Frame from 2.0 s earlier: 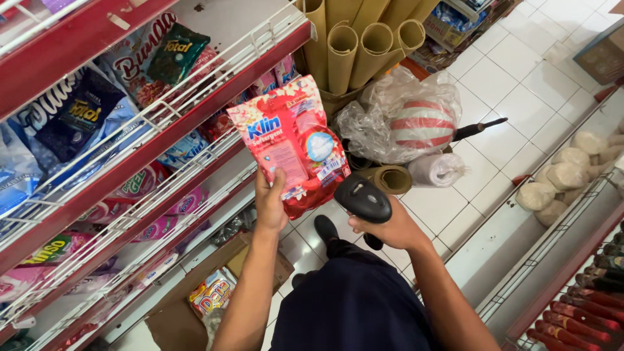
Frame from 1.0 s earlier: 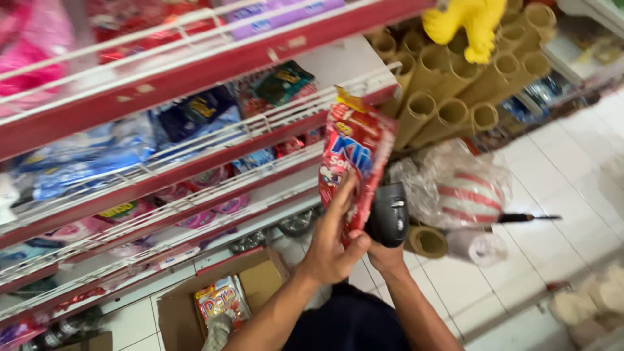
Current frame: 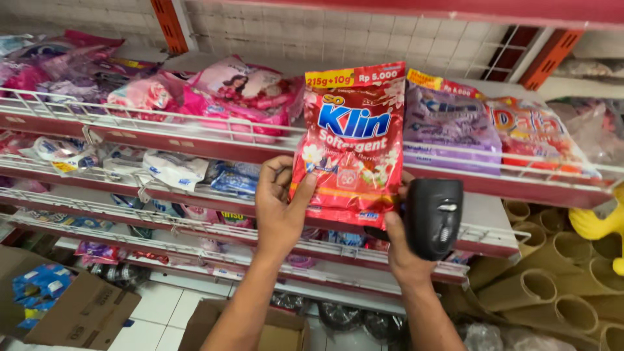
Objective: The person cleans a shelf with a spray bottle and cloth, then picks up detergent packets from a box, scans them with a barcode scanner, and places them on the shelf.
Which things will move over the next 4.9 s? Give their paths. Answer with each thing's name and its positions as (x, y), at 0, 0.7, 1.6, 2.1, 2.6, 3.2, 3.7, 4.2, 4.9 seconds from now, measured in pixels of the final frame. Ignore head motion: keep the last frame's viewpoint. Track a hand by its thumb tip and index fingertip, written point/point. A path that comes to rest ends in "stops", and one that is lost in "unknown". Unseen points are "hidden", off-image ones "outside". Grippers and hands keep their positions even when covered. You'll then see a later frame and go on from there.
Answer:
red So Klin detergent packet: (351, 144) (355, 105) (345, 106) hidden hidden hidden hidden hidden hidden
black handheld barcode scanner: (433, 216) (399, 179) (383, 221) (256, 303) outside (263, 339) (259, 328) (259, 336) (277, 309)
orange and white Daia detergent packet: (235, 333) (235, 333) (235, 333) (235, 333) (235, 333) (235, 333) (231, 344) (226, 341) (241, 326)
left hand: (312, 178)/(297, 158) (322, 136)/(310, 119) (314, 192)/(311, 178) (216, 334)/(215, 332) outside outside/(217, 350) outside outside (239, 337)/(243, 330)
right hand: (385, 214)/(404, 190) (372, 181)/(391, 155) (340, 212)/(375, 179) (242, 323)/(243, 313) outside (254, 350)/(256, 347) (252, 338)/(252, 335) (253, 350)/(259, 345) (267, 322)/(271, 303)

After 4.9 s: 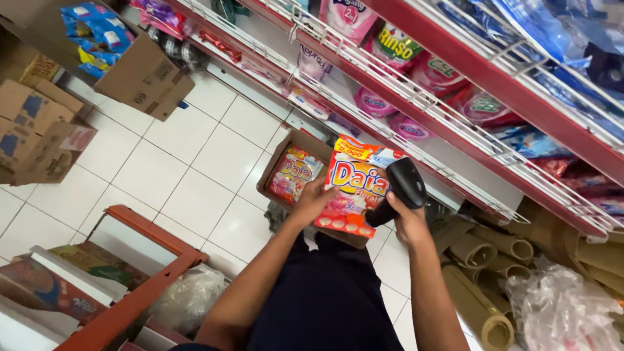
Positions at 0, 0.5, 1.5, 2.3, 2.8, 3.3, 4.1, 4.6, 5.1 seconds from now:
black handheld barcode scanner: (404, 184) (394, 185) (352, 230) (279, 223) (280, 222) (295, 230) (307, 301) (330, 249) (392, 227)
orange and white Daia detergent packet: (357, 186) (338, 207) (288, 252) (232, 263) (234, 251) (243, 271) (301, 257) (315, 260) (339, 226)
green and white checked cloth: (276, 216) (276, 216) (276, 216) (276, 216) (222, 236) (204, 264) hidden outside outside
left hand: (339, 188)/(341, 181) (321, 189)/(326, 183) (285, 245)/(284, 236) (259, 258)/(260, 255) (262, 251)/(264, 249) (255, 266)/(259, 258) (267, 254)/(293, 237) (298, 238)/(311, 220) (290, 203)/(313, 184)
right hand: (389, 195)/(392, 173) (386, 196)/(380, 181) (347, 251)/(336, 241) (277, 232)/(285, 229) (274, 229)/(279, 229) (294, 247)/(293, 230) (323, 317)/(295, 278) (329, 278)/(326, 219) (387, 247)/(394, 201)

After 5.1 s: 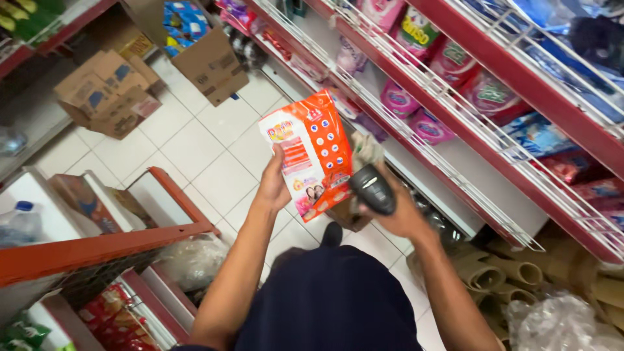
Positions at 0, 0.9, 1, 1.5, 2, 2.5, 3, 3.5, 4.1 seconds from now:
black handheld barcode scanner: (372, 190) (381, 214) (399, 205) (370, 183) (403, 179) (390, 171) (374, 188) (391, 182) (469, 211)
orange and white Daia detergent packet: (309, 156) (315, 187) (311, 188) (323, 190) (353, 170) (326, 149) (319, 138) (378, 133) (410, 157)
green and white checked cloth: (366, 152) (387, 185) (409, 169) (397, 154) (394, 121) (394, 121) (394, 121) hidden hidden
left hand: (277, 144)/(304, 138) (302, 168)/(336, 168) (300, 171)/(335, 171) (328, 163)/(352, 167) (334, 156)/(338, 152) (319, 163)/(314, 142) (319, 157)/(310, 135) (361, 169)/(374, 146) (377, 155)/(384, 146)
right hand: (364, 210)/(378, 165) (367, 232)/(374, 203) (384, 221)/(393, 205) (362, 197)/(368, 179) (386, 188)/(387, 179) (374, 180)/(377, 175) (363, 203)/(367, 198) (365, 188)/(379, 177) (432, 197)/(447, 192)

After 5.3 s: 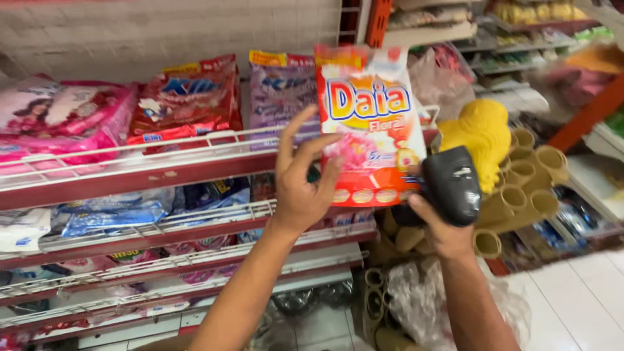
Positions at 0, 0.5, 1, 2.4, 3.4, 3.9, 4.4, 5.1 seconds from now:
black handheld barcode scanner: (451, 186) (476, 139) (430, 130) (236, 289) (242, 346) (230, 337) (228, 340) outside
orange and white Daia detergent packet: (369, 127) (396, 87) (393, 73) hidden hidden hidden hidden hidden
left hand: (340, 158)/(337, 138) (356, 134)/(371, 103) (365, 117)/(365, 108) (203, 329)/(196, 333) outside outside outside outside
right hand: (412, 203)/(427, 170) (434, 142)/(461, 114) (413, 144)/(434, 104) (226, 317)/(217, 301) outside (221, 350)/(228, 349) outside/(233, 343) outside/(221, 344)

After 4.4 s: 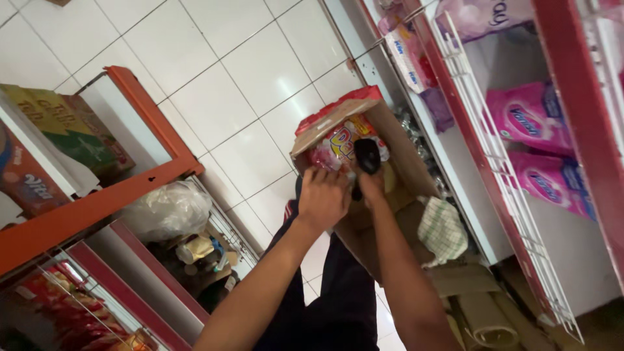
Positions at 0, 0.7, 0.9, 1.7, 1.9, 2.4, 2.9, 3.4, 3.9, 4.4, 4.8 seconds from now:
black handheld barcode scanner: (367, 157) (356, 161) (357, 158) (366, 192) (411, 232) (442, 242) (423, 230) (378, 264) (328, 323) (406, 274) (456, 260)
orange and white Daia detergent packet: (343, 146) (348, 145) (344, 146) (358, 159) (389, 201) (391, 227) (389, 236) (450, 304) (449, 272) outside outside
green and white checked cloth: (442, 230) (442, 230) (442, 230) (442, 230) (442, 230) (442, 230) (448, 217) (498, 313) (458, 350) (485, 303) (484, 256)
left hand: (349, 192)/(342, 182) (347, 191)/(340, 185) (346, 189)/(340, 183) (348, 188)/(344, 173) (352, 187)/(336, 147) (345, 177)/(348, 180) (343, 160)/(353, 165) (365, 192)/(383, 190) (326, 152)/(367, 150) (359, 217)/(387, 193) (363, 226)/(392, 207)
right hand: (354, 167)/(362, 161) (345, 175)/(363, 155) (347, 170)/(360, 158) (356, 203)/(359, 197) (387, 244)/(391, 221) (424, 248)/(420, 233) (403, 235)/(433, 221) (354, 294)/(402, 226) (312, 342)/(327, 283) (368, 309)/(401, 234) (412, 285)/(454, 224)

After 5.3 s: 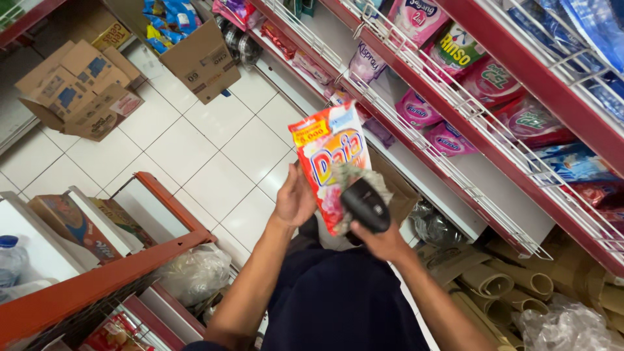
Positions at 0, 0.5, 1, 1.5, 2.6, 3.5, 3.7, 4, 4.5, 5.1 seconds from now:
black handheld barcode scanner: (366, 206) (352, 214) (456, 173) (340, 207) (411, 184) (378, 174) (385, 164) (380, 163) (361, 195) (413, 188)
orange and white Daia detergent packet: (333, 166) (338, 163) (309, 166) (341, 167) (306, 173) (324, 171) (332, 164) (317, 153) (297, 143) (390, 155)
green and white checked cloth: (357, 193) (362, 192) (393, 188) (360, 165) (378, 175) (375, 141) stops
left hand: (289, 165)/(324, 148) (315, 168)/(319, 143) (298, 155)/(326, 146) (337, 167)/(361, 165) (320, 167)/(340, 161) (322, 166)/(338, 158) (307, 166)/(323, 158) (314, 176)/(308, 157) (301, 167)/(296, 149) (370, 192)/(386, 167)
right hand: (351, 226)/(354, 198) (347, 239)/(350, 195) (445, 197)/(437, 165) (343, 233)/(335, 173) (396, 198)/(401, 181) (362, 183)/(367, 168) (361, 177)/(369, 163) (364, 177)/(371, 162) (352, 211)/(359, 196) (372, 203)/(395, 174)

